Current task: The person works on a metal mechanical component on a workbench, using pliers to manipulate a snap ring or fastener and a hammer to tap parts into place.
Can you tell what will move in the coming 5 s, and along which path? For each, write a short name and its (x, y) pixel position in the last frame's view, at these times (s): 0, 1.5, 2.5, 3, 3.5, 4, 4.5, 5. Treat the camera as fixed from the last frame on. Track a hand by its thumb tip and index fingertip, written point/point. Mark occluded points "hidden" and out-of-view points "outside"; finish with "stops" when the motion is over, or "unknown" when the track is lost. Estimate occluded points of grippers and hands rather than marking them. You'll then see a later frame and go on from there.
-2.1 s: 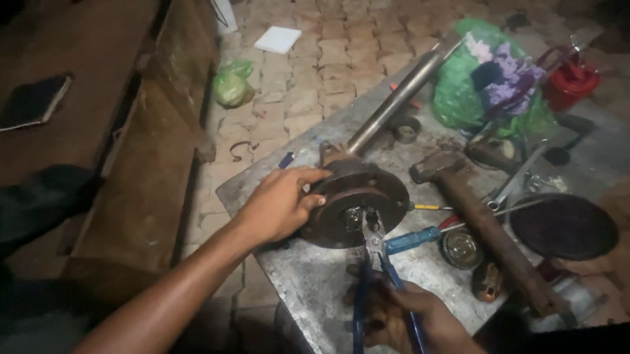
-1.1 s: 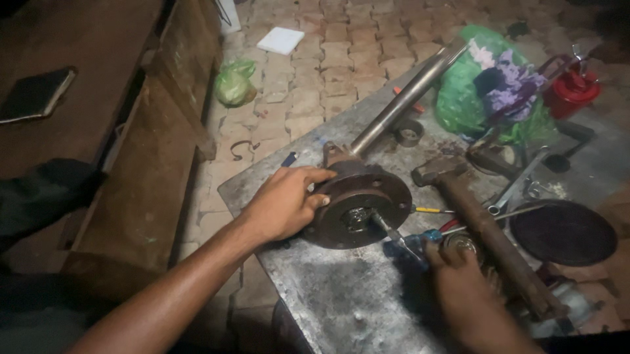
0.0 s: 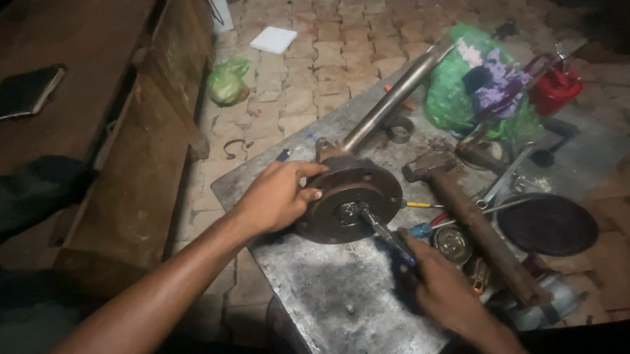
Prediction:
blue-handled pliers: (390, 241) (387, 234) (386, 230) (384, 231) (383, 230) (378, 230) (358, 242) (349, 232)
left hand: (317, 193)/(323, 167) (443, 262)/(483, 241) (431, 268)/(449, 227) (435, 264)/(454, 229) (434, 260)/(462, 237) (411, 286)/(427, 271) (346, 269)/(348, 259) (340, 242)/(336, 242)
right hand: (421, 276)/(405, 227) (412, 270)/(414, 247) (427, 280)/(434, 255) (413, 277)/(431, 262) (411, 275)/(430, 259) (419, 295)/(422, 276) (357, 281)/(348, 264) (349, 254)/(342, 244)

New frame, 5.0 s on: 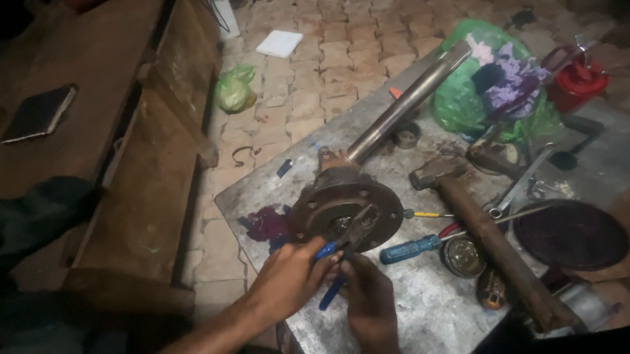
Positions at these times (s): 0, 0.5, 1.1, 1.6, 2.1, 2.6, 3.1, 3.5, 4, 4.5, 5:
blue-handled pliers: (345, 246) (346, 251) (341, 244) (339, 247) (338, 251) (339, 248) (344, 248) (361, 274) (382, 267) (402, 253) (396, 255)
left hand: (332, 259)/(329, 258) (338, 262)/(329, 263) (318, 253)/(312, 258) (327, 251)/(320, 266) (330, 284)/(342, 287) (319, 276)/(335, 273) (328, 275)/(346, 269) (360, 323)/(367, 312) (413, 317)/(403, 283) (432, 266)/(419, 246) (417, 249)/(432, 243)
right hand: (346, 268)/(340, 256) (348, 268)/(341, 256) (341, 262)/(330, 257) (342, 260)/(329, 257) (342, 263)/(332, 269) (343, 266)/(328, 265) (352, 265)/(338, 267) (373, 304)/(363, 287) (406, 282)/(395, 280) (446, 285)/(436, 253) (441, 313)/(428, 250)

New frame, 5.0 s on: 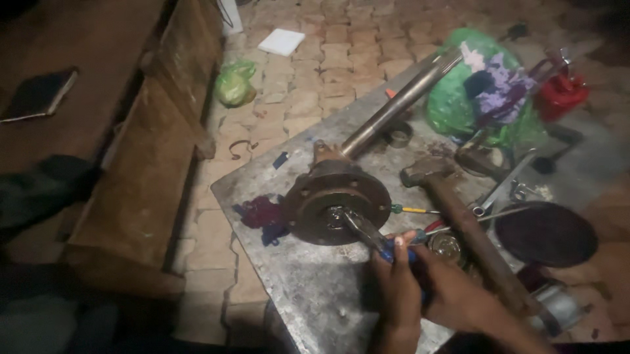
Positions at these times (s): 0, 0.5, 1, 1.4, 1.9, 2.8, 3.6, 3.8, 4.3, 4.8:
blue-handled pliers: (380, 245) (382, 244) (375, 244) (369, 251) (343, 262) (325, 248) (309, 243) (321, 243) (322, 247) (328, 257)
left hand: (399, 239)/(414, 234) (397, 230)/(410, 242) (387, 230)/(401, 248) (392, 245)/(396, 246) (356, 277)/(357, 270) (331, 266)/(323, 268) (324, 253)/(312, 251) (335, 248)/(323, 259) (335, 253)/(322, 263) (329, 255)/(327, 278)
right hand: (419, 301)/(411, 242) (410, 294)/(420, 242) (393, 282)/(411, 245) (387, 304)/(409, 254) (327, 322)/(360, 280) (302, 287)/(324, 262) (291, 275)/(291, 258) (306, 265)/(310, 248) (312, 271)/(311, 265) (326, 275)/(303, 277)

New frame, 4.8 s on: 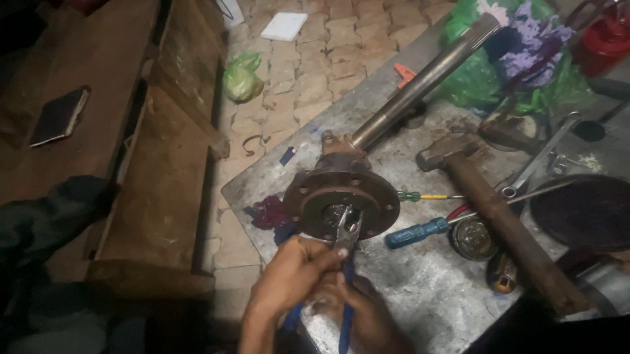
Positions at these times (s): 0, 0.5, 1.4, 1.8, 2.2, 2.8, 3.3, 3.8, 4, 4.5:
blue-handled pliers: (343, 253) (351, 259) (341, 240) (334, 238) (331, 235) (337, 237) (337, 236) (334, 233) (338, 234) (340, 233)
left hand: (342, 252)/(342, 276) (350, 263)/(338, 277) (340, 235)/(338, 234) (334, 231)/(328, 229) (335, 229)/(324, 221) (340, 227)/(334, 222) (337, 228)/(327, 219) (336, 223)/(328, 215) (337, 225)/(333, 223) (340, 225)/(330, 222)
right hand: (343, 271)/(320, 274) (356, 278)/(334, 272) (339, 253)/(322, 250) (336, 249)/(314, 241) (335, 245)/(313, 231) (313, 283)/(297, 259) (319, 277)/(306, 243) (311, 261)/(322, 239) (320, 255)/(327, 236) (312, 266)/(308, 234)

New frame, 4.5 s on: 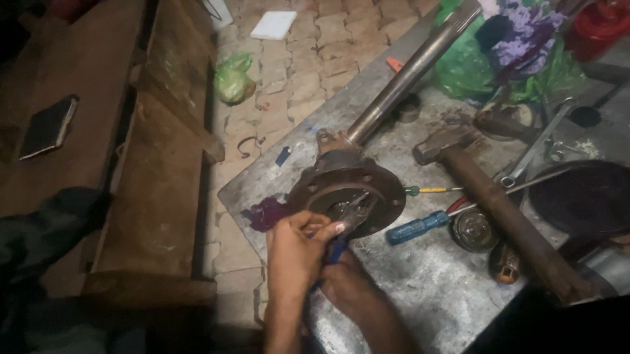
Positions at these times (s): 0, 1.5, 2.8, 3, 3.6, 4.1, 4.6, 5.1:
blue-handled pliers: (339, 235) (356, 238) (379, 294) (408, 309) (436, 293) (446, 310) (446, 291) (400, 289)
left hand: (339, 227)/(329, 224) (341, 172)/(318, 169) (326, 176)/(308, 150) (300, 221)/(303, 195) (402, 313)/(407, 301) (415, 341)/(427, 322) (378, 251)/(392, 231) (352, 208)/(368, 188)
right hand: (312, 269)/(307, 237) (341, 275)/(327, 276) (387, 330)/(376, 311) (462, 320)/(462, 307) (509, 295)/(513, 296) (519, 312)/(498, 295) (473, 333)/(433, 290) (412, 324)/(405, 277)

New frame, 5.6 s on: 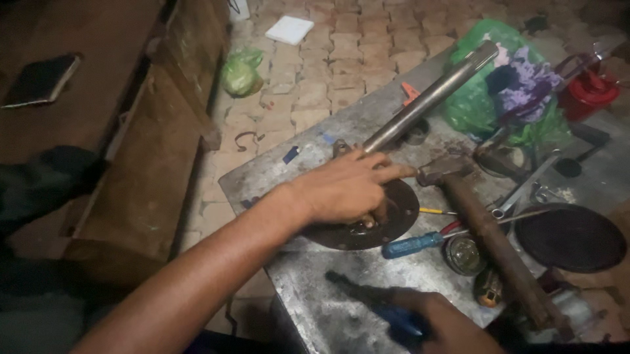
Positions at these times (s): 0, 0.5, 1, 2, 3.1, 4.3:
blue-handled pliers: (379, 303) (384, 298) (386, 282) (363, 301) (367, 253) (401, 258)
metal wheel hub with long shaft: (360, 175) (362, 174) (364, 173) (365, 171) (370, 174) (386, 178)
left hand: (377, 222)/(385, 229) (382, 219)/(383, 227) (377, 219)/(383, 225) (378, 210)/(394, 217) (345, 281)/(325, 267) (398, 269)/(388, 265)
right hand: (401, 326)/(388, 283) (398, 325)/(390, 284) (386, 320)/(375, 284) (374, 320)/(370, 289) (355, 277)/(339, 256) (406, 252)/(378, 243)

